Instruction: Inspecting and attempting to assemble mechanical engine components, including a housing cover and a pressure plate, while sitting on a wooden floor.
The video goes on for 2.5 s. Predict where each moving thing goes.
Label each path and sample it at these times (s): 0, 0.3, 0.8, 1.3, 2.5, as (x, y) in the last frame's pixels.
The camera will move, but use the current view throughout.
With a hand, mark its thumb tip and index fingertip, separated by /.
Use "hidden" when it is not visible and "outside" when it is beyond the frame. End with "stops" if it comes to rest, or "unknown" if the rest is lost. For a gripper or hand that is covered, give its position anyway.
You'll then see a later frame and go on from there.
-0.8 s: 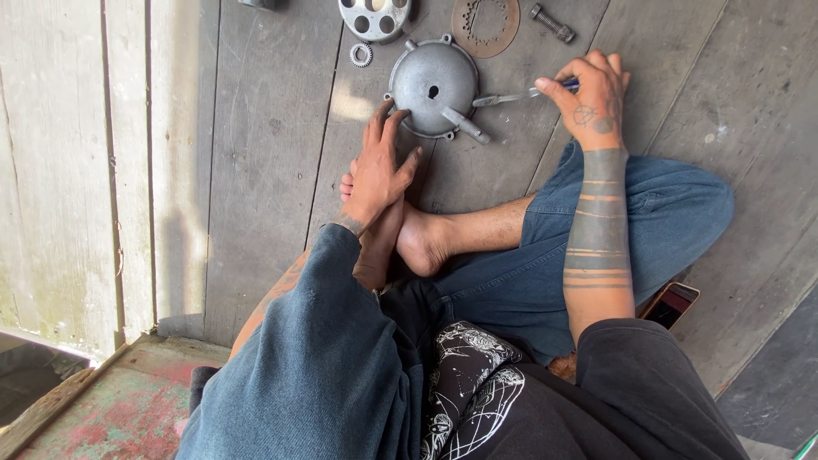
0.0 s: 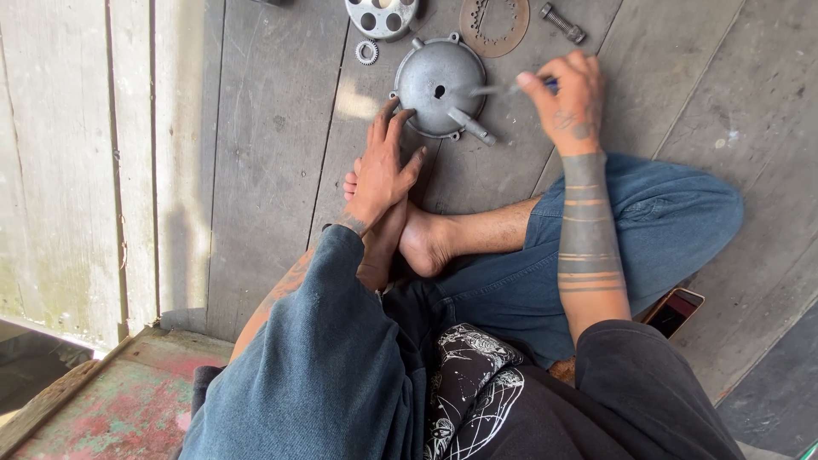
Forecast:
small brush with blue handle: (507, 88) (477, 110) (467, 106) (481, 86) (469, 85)
right hand: (518, 76)/(538, 83) (487, 97)/(509, 97) (478, 95)/(500, 94) (488, 78)/(513, 78) (476, 74)/(501, 75)

